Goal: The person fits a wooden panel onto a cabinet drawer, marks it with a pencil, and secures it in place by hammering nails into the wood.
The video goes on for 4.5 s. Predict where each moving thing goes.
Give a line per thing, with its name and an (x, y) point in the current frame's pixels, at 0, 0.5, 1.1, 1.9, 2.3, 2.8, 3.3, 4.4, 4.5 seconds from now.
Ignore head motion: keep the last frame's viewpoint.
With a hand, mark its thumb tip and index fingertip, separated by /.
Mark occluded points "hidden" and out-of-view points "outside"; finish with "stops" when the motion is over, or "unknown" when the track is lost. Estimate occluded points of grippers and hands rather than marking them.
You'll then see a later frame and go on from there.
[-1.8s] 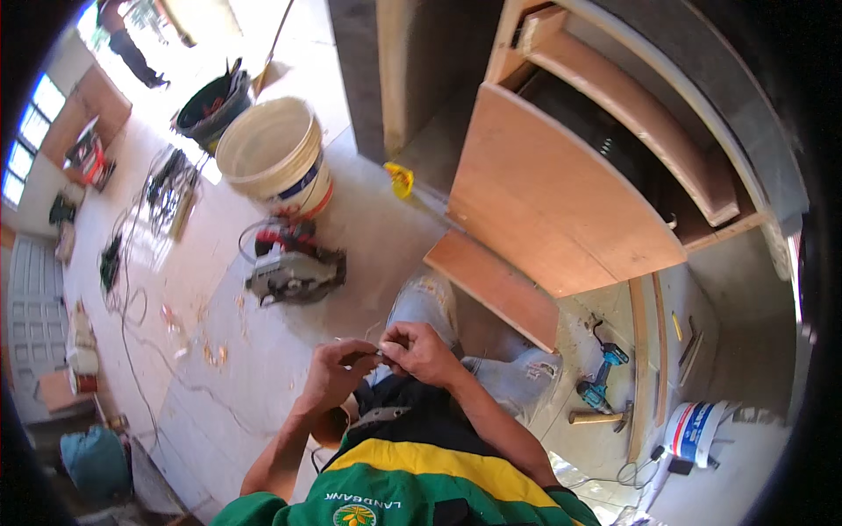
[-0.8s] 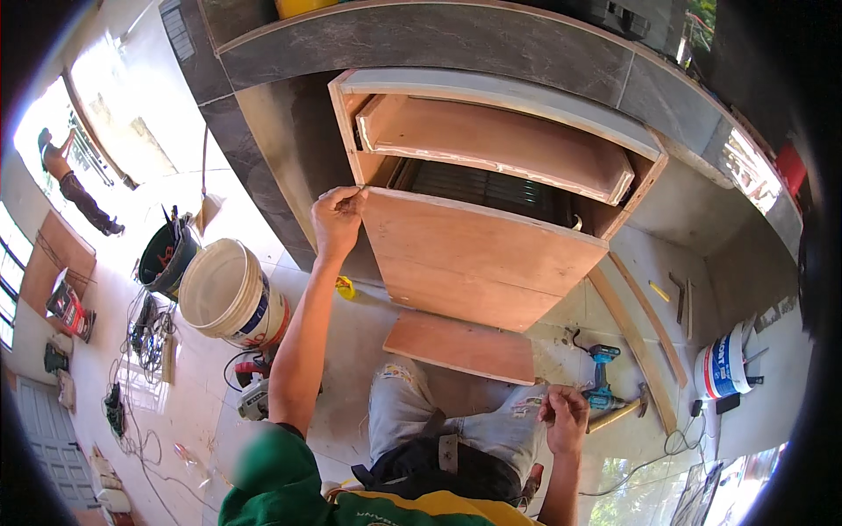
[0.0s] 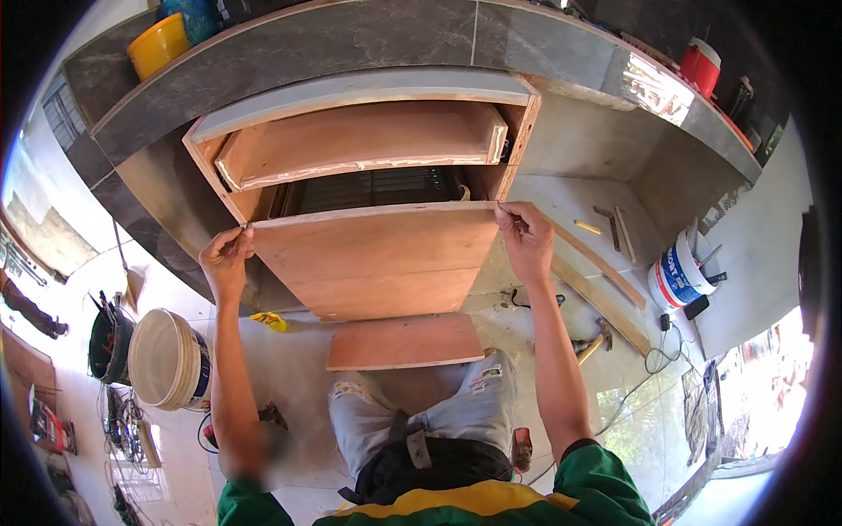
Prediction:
plywood drawer front panel: (404, 342) (404, 342) (404, 342) (414, 347) (409, 372) (398, 377) (400, 316) (370, 152) (372, 151)
left hand: (249, 230)/(245, 230) (248, 230)/(244, 229) (247, 254)/(230, 248) (340, 357)/(338, 375) (313, 405)/(320, 407) (275, 407)/(281, 413) (164, 324)/(197, 336) (219, 169)/(177, 186) (220, 170)/(178, 186)
right hand: (501, 211)/(503, 208) (496, 211)/(499, 205) (513, 238)/(520, 231) (486, 342)/(498, 333) (504, 387)/(513, 367) (540, 383)/(540, 359) (594, 286)/(602, 263) (529, 133)/(535, 139) (528, 134)/(534, 139)

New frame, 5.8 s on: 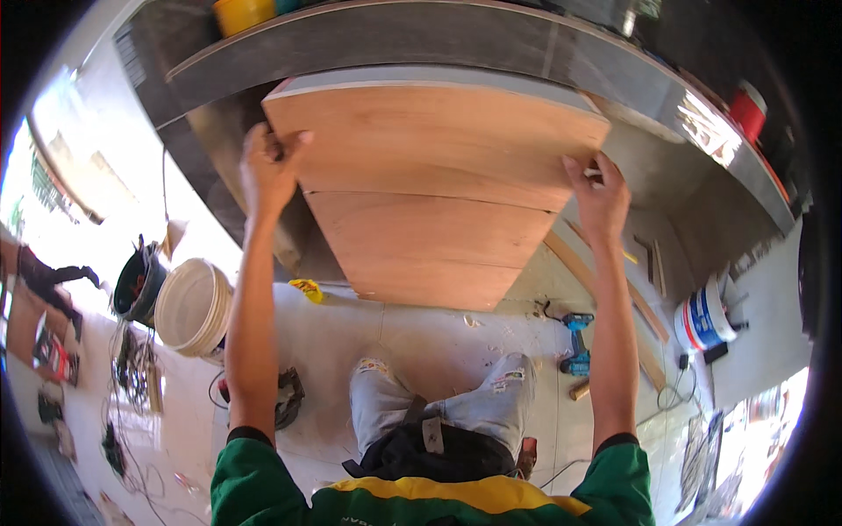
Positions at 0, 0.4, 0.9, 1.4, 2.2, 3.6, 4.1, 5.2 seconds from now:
left hand: (312, 134)/(287, 137) (316, 138)/(306, 143) (314, 127)/(305, 148) (301, 129)/(297, 142) (265, 87)/(270, 131) (310, 107)/(297, 109) (313, 122)/(299, 123) (303, 112)/(294, 127)
right hand: (569, 159)/(583, 156) (572, 159)/(586, 171) (573, 159)/(591, 175) (570, 166)/(583, 174) (555, 162)/(573, 172) (571, 155)/(586, 160) (568, 156)/(589, 152) (554, 166)/(582, 155)

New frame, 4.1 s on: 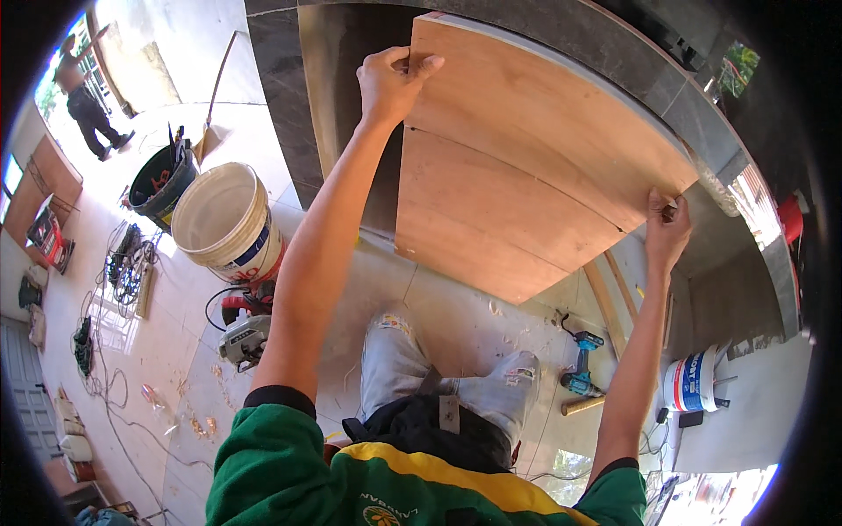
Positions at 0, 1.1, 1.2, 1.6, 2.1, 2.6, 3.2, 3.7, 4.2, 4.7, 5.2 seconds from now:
plywood drawer front panel: (546, 118) (550, 122) (553, 123) (543, 131) (571, 144) (585, 140) (591, 150) (601, 154) (630, 168) stops
left hand: (448, 62)/(426, 58) (440, 49)/(417, 59) (444, 50)/(421, 60) (431, 50)/(417, 55) (373, 148)/(360, 140) (285, 376)/(281, 372) (287, 394)/(285, 391) (307, 388)/(312, 384) (641, 171)/(651, 166) (642, 180)/(652, 178) (642, 181)/(650, 177)
right hand: (652, 189)/(666, 192) (639, 193)/(661, 193) (641, 196)/(663, 194) (592, 170)/(624, 144) (546, 157)/(575, 124) (545, 145)/(568, 127) (567, 163)/(576, 157) (586, 183)/(596, 183) (580, 256)/(589, 257) (493, 479)/(505, 480) (473, 479)/(490, 479)

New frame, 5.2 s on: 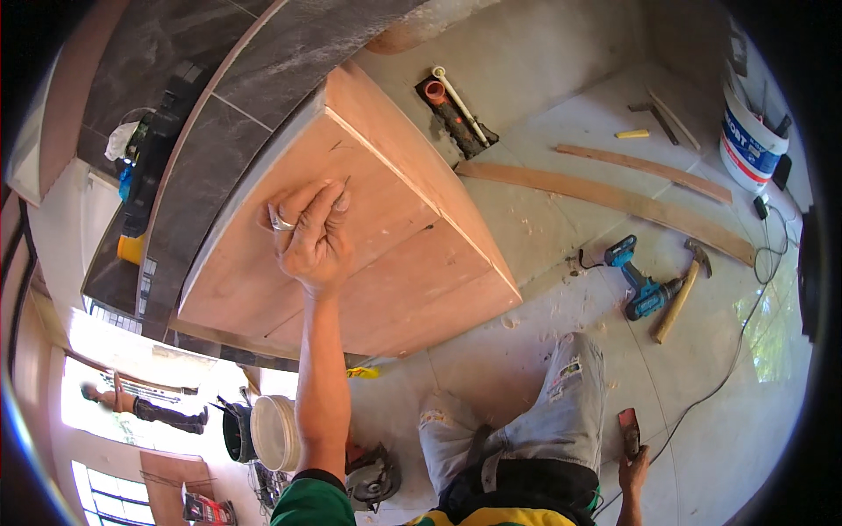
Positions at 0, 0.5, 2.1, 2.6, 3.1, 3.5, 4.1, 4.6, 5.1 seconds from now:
plywood drawer front panel: (305, 224) (304, 226) (270, 257) (272, 254) (282, 248) (283, 245) (298, 237) (297, 239) (278, 236)
red carpenter pencil: hidden hidden hidden (689, 499) (593, 294) (522, 248) (469, 193) (461, 203) (484, 215)
few small nails: (346, 184) (346, 182) (232, 184) (201, 205) (242, 199) (256, 202) (257, 213) stops
left hand: (350, 191)/(342, 182) (350, 193)/(342, 181) (241, 186)/(235, 182) (206, 210)/(199, 203) (244, 198)/(236, 197) (256, 206)/(250, 206) (260, 210)/(247, 207) (260, 213)/(246, 210) (252, 216)/(243, 213)

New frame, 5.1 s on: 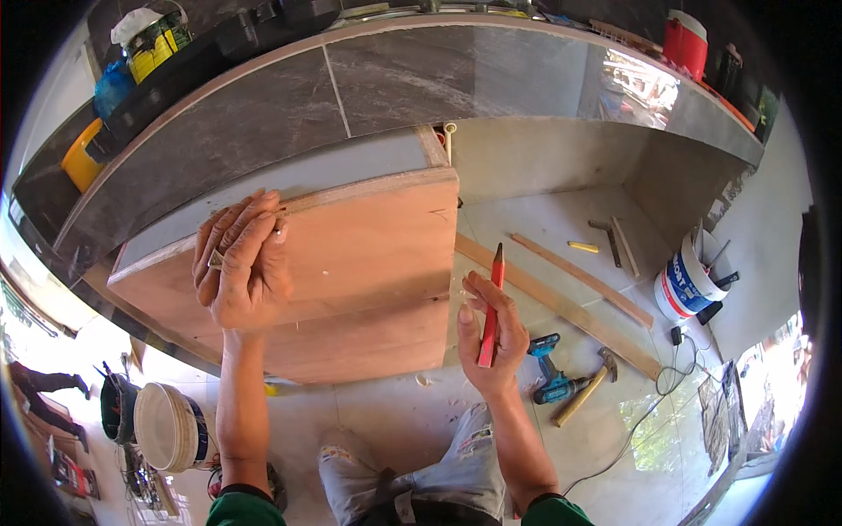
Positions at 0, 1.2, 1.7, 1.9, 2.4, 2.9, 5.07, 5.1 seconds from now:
plywood drawer front panel: (305, 260) (316, 258) (313, 298) (299, 309) (303, 305) (296, 293) (296, 312) (297, 315)
red carpenter pencil: (492, 306) (460, 292) (468, 325) (490, 337) (489, 382) (475, 363) (474, 392) (478, 395)
few small nails: (282, 217) hidden (285, 300) (303, 337) (304, 341) (294, 325) (306, 361) (309, 365)
left hand: (278, 220)/(271, 212) (265, 241)/(259, 226) (286, 302)/(266, 292) (308, 336)/(286, 319) (306, 331)/(289, 315) (306, 317)/(284, 300) (313, 353)/(288, 334) (315, 358)/(289, 340)
right hand: (458, 309)/(478, 282) (428, 294)/(450, 264) (437, 303)/(460, 279) (457, 322)/(479, 294) (461, 381)/(481, 370) (434, 365)/(452, 345) (451, 369)/(459, 374) (451, 377)/(461, 381)

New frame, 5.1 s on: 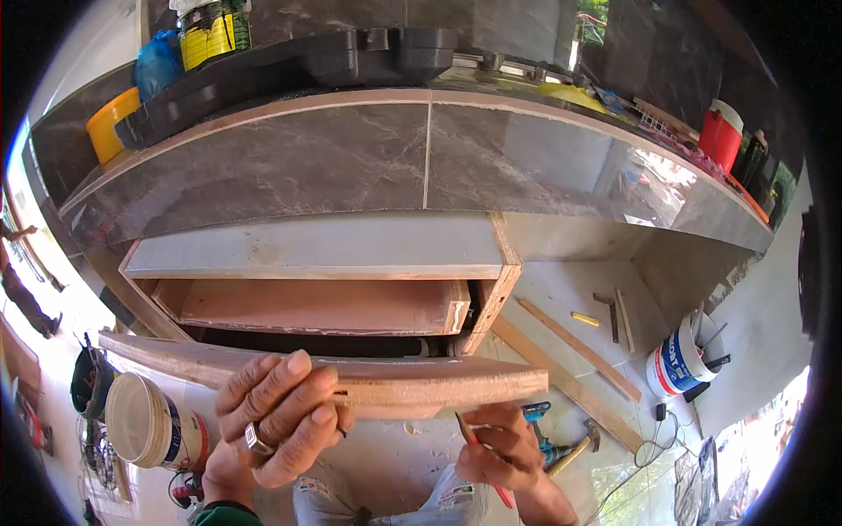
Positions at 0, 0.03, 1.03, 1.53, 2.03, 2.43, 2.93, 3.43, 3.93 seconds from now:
plywood drawer front panel: (335, 377) (336, 380) (331, 380) (350, 331) (344, 323) (353, 318) (358, 305) (336, 329) (322, 333)
red carpenter pencil: (484, 462) (487, 464) (523, 472) (520, 472) (513, 482) (498, 497) (482, 525) outside hidden
few small nails: (341, 427) (343, 432) (339, 361) (338, 323) (334, 280) (329, 264) (323, 244) hidden hidden
left hand: (342, 416)/(331, 403) (344, 420)/(332, 410) (343, 445)/(330, 430) (339, 317)/(331, 305) (331, 282)/(330, 274) (327, 270)/(324, 257) (325, 247)/(318, 233) (342, 254)/(338, 248) (386, 283)/(385, 275)
right hand: (464, 438)/(473, 445) (463, 445)/(474, 451) (510, 451)/(524, 441) (508, 455)/(519, 447) (503, 461)/(511, 456) (487, 476)/(496, 474) (470, 515)/(484, 517) outside unknown

